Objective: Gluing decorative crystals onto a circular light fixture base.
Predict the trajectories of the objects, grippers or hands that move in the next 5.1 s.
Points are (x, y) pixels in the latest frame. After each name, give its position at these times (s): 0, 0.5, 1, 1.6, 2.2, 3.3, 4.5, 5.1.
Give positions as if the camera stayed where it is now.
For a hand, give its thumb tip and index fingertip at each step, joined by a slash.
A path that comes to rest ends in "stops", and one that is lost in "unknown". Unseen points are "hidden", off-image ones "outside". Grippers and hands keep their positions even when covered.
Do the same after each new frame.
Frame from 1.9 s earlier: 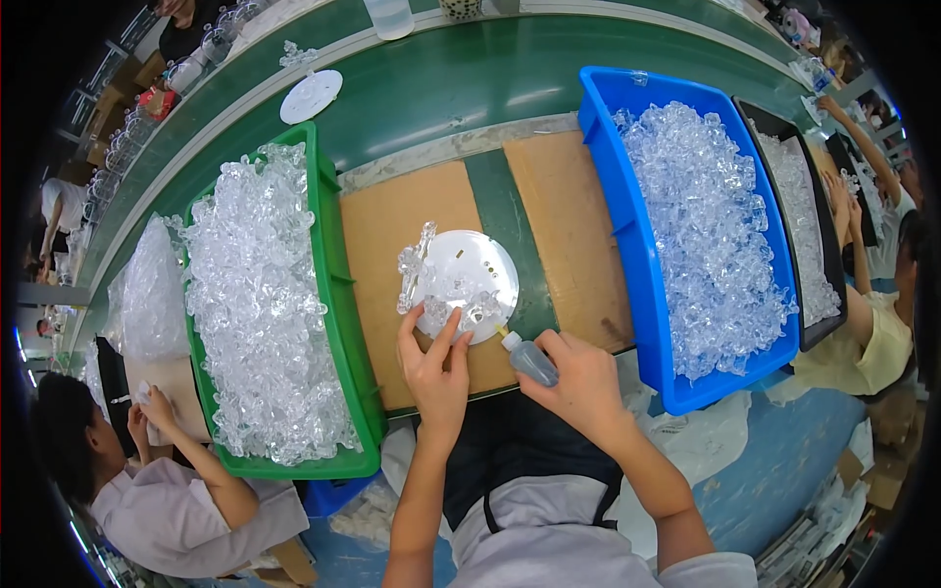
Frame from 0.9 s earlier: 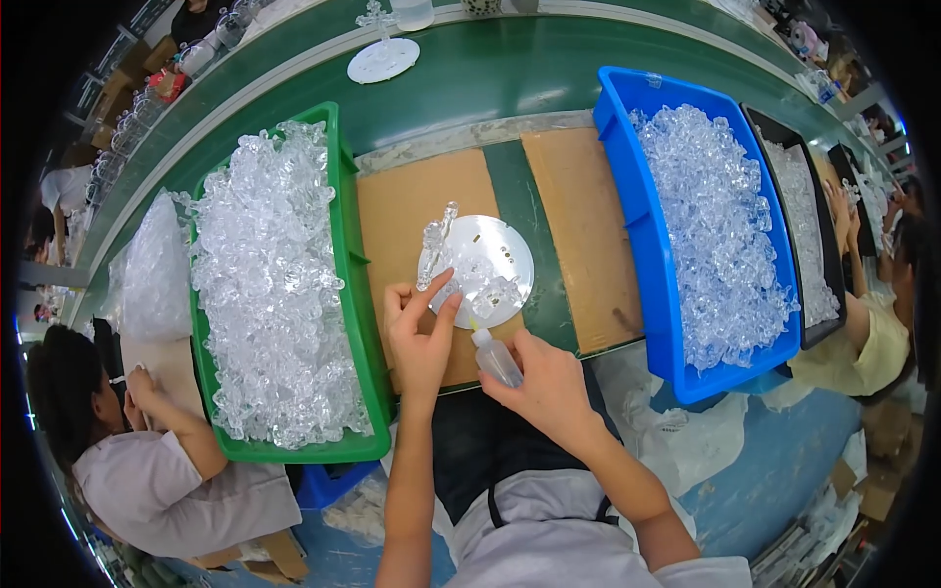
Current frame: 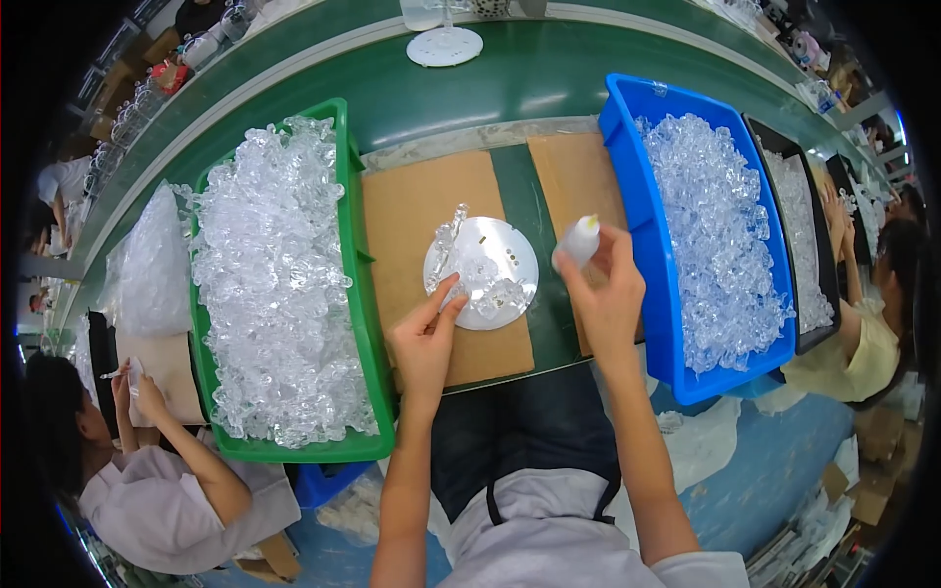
white round base with crystal cross: (444, 47) (444, 47) (444, 47) (554, 30) (456, 272) (478, 279) stops
clear crystal figurine: hidden hidden hidden hidden (317, 200) (451, 314) (454, 302) (454, 302)
clear crystal figurine: hidden hidden hidden hidden hidden hidden (723, 140) (496, 304)
left hand: (461, 299)/(450, 274) (457, 343)/(452, 320) (461, 349)/(456, 327) (462, 343)/(453, 324) (491, 327)/(475, 296) (502, 363)/(492, 337) (503, 365)/(489, 318) (494, 358)/(485, 323)
right hand: (558, 263)/(586, 236) (516, 286)/(490, 253) (477, 30)/(452, 11) (622, 4)/outside (358, 204)/(338, 190) (462, 314)/(479, 295) (709, 155)/(715, 143) (513, 304)/(521, 288)

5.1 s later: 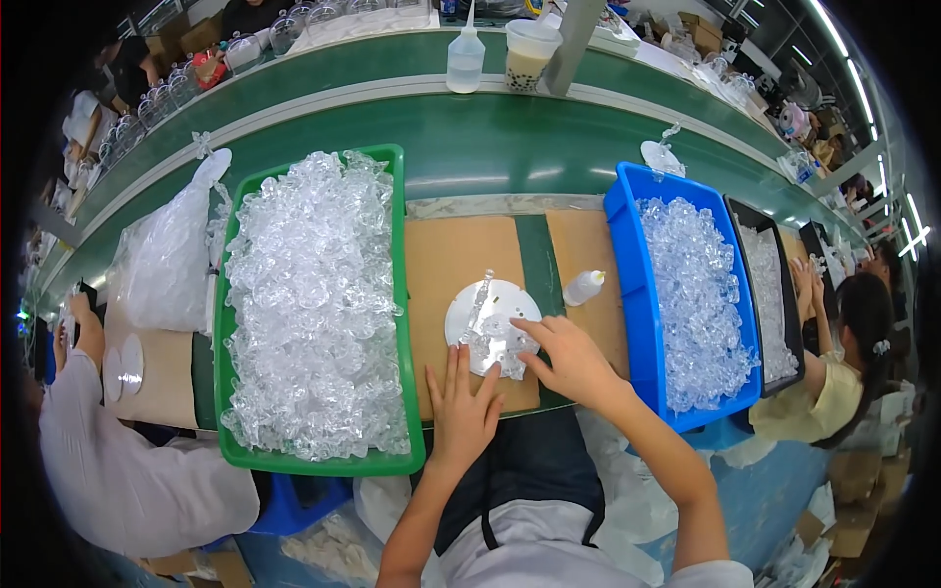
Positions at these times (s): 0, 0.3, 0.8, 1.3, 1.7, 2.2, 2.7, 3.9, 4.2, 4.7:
small glue bottle with yellow nozzle: (582, 288) (582, 288) (582, 288) (582, 288) (583, 285) (546, 397) (542, 393) (556, 398) (515, 405) (508, 397)
clear crystal figurine: (515, 347) (534, 356) (546, 331) (516, 345) stops
right hand: (523, 350)/(530, 337) (538, 363)/(543, 344) (529, 336)/(553, 339) (508, 342)/(533, 337) (568, 298)/(600, 276) (539, 409)/(546, 380) (535, 407)/(541, 379) (541, 406)/(553, 381) (502, 415)/(517, 392) (496, 407)/(508, 386)

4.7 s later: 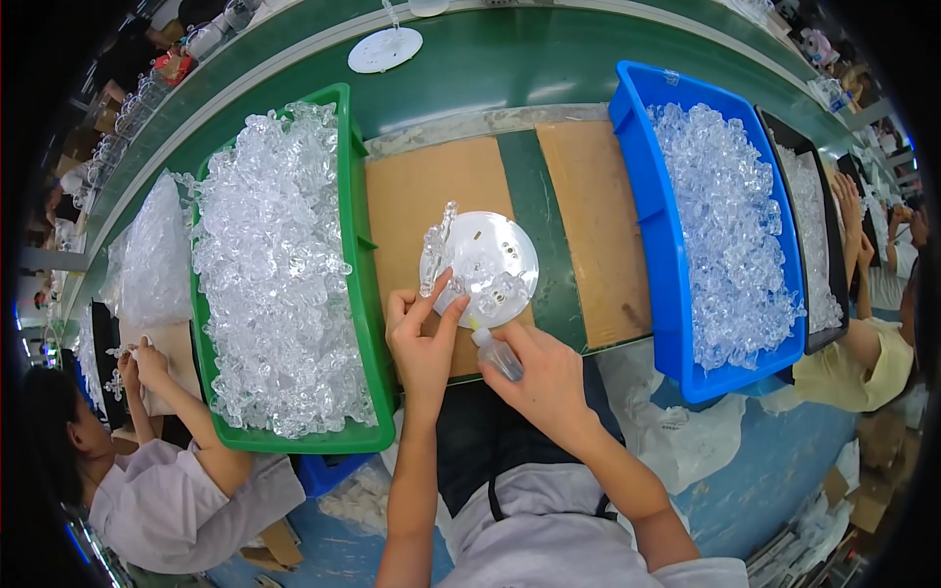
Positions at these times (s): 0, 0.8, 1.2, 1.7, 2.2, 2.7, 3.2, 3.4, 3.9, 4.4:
small glue bottle with yellow nozzle: (498, 354) (579, 231) stops
white round base with crystal cross: (487, 269) (487, 269) (431, 206) (487, 52) stops
white round base with crystal cross: (385, 50) (385, 50) (385, 50) (524, 25) (408, 269) (391, 295) stops
clear crystal figurine: hidden hidden hidden hidden hidden (367, 129) (379, 147) (384, 155) (396, 173) (396, 173)
clear crystal figurine: hidden hidden hidden hidden hidden hidden hidden (285, 151) (502, 347) (491, 328)
left hand: (461, 302)/(444, 271) (469, 336)/(437, 307) (471, 345)/(445, 325) (477, 339)/(457, 322) (489, 335)/(473, 300) (491, 348)/(480, 313) (480, 345)/(467, 311) (485, 345)/(474, 312) (463, 343)/(505, 311) (467, 335)/(452, 296)
right hand: (488, 364)/(500, 338) (598, 308)/(615, 261) (454, 151)/(447, 152) (563, 1)/(574, 3) (478, 165)/(432, 160) (363, 140)/(346, 116) (305, 165)/(285, 151) (297, 173)/(280, 159) (516, 345)/(478, 315) (480, 341)/(484, 298)

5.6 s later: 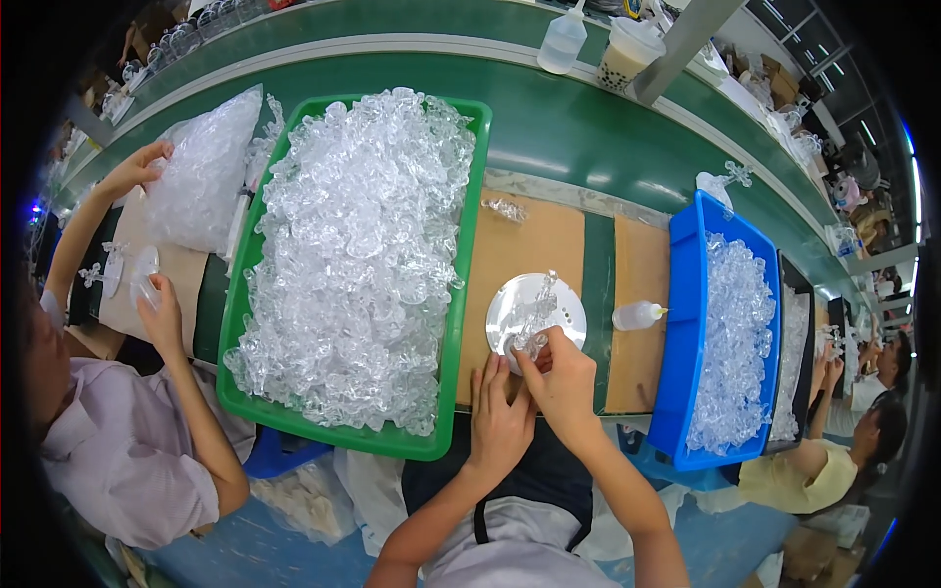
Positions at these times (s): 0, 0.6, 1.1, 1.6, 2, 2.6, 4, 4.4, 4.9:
white round base with crystal cross: (535, 322) (535, 322) (535, 322) (535, 322) (523, 327) (536, 320) (545, 316) (554, 323) (551, 328)
clear crystal figurine: (526, 343) (527, 333) (525, 335) (523, 338) (556, 339) (532, 337) (542, 341) (573, 349) (568, 354)
left hand: (534, 399)/(530, 368) (534, 400)/(532, 371) (533, 400)/(531, 369) (532, 399)/(531, 361) (532, 398)/(538, 362) (534, 396)/(537, 362) (518, 374)/(498, 332) (539, 365)/(527, 330) (544, 376)/(533, 341)
right hand: (519, 352)/(540, 348) (522, 343)/(543, 342) (516, 350)/(540, 346) (514, 348)/(536, 340) (556, 336)/(558, 337) (526, 344)/(550, 346) (536, 345)/(546, 340) (567, 350)/(567, 337) (557, 360)/(569, 350)

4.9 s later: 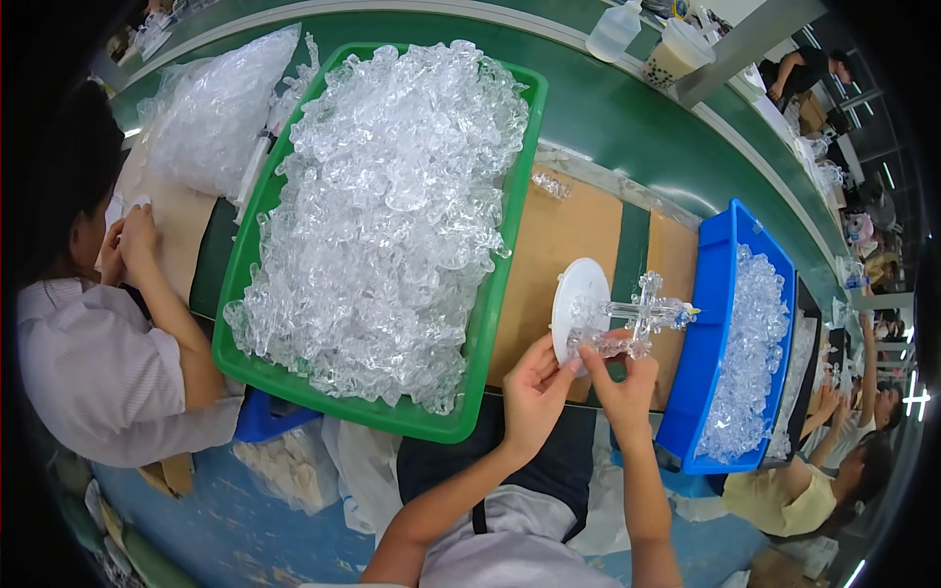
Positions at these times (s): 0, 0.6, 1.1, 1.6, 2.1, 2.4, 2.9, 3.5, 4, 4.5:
small glue bottle with yellow nozzle: (672, 313) (672, 313) (672, 313) (672, 313) (672, 313) (672, 313) (641, 368) (594, 391) (602, 389) (608, 387)
white round base with crystal cross: (581, 315) (557, 295) stops
clear crystal figurine: (603, 344) (553, 307) stops
clear crystal figurine: hidden hidden (768, 316) (772, 357) (575, 325) (579, 331) (580, 323) stops
left hand: (572, 363)/(563, 326) (546, 383)/(530, 329) (538, 378)/(531, 331) (537, 388)/(543, 357) (538, 355)/(550, 333) (548, 347)/(559, 319) (541, 346)/(554, 318) stops
right hand: (586, 349)/(598, 339) (609, 361)/(612, 340) (759, 325)/(767, 306) (762, 364)/(771, 343) (585, 333)/(591, 325) (588, 339)/(595, 326) (620, 369)/(645, 349) (575, 401)/(591, 372) (583, 394)/(599, 371) (590, 392)/(609, 369)

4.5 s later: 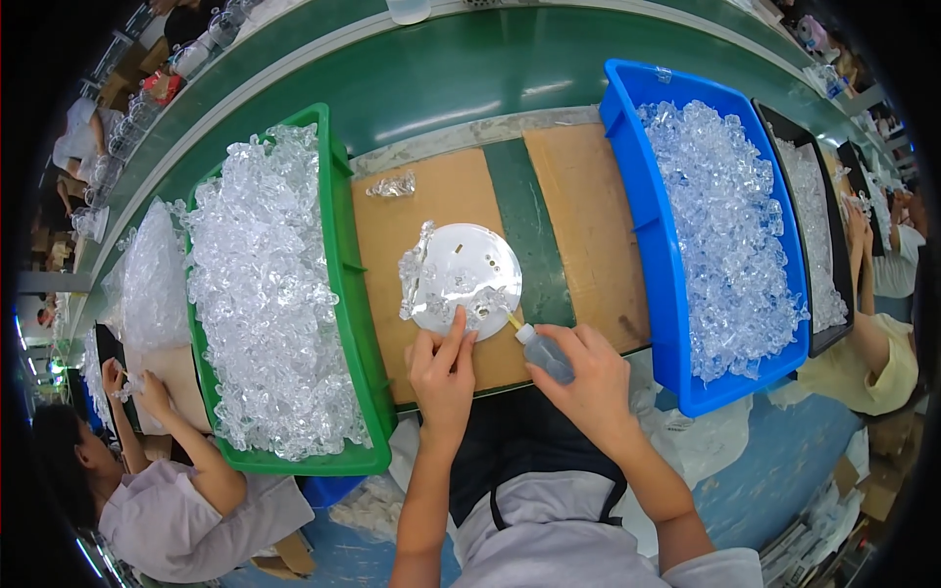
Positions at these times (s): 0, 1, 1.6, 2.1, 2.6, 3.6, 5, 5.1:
small glue bottle with yellow nozzle: (545, 354) (487, 370) (581, 257) (586, 234) stops
white round base with crystal cross: (466, 281) (466, 281) (466, 281) (466, 281) (437, 93) (502, 9) stops
white round base with crystal cross: hidden hidden hidden hidden hidden (183, 195) (441, 246) (462, 264)
clear crystal figurine: (391, 185) (391, 185) (391, 185) (391, 185) (391, 185) hidden (494, 264) (511, 283)
left hand: (469, 339)/(462, 308) (443, 312)/(430, 285) (446, 317)/(432, 290) (465, 362)/(450, 340) (474, 360)/(463, 341) (484, 359)/(470, 339) (444, 272)/(403, 255) (438, 280)/(419, 249)
right hand: (538, 363)/(546, 332) (478, 380)/(488, 351) (568, 274)/(600, 243) (535, 286)/(499, 228) (489, 29)/(472, 18) (311, 94)/(322, 81) (456, 242)/(468, 222) (514, 249)/(520, 237)

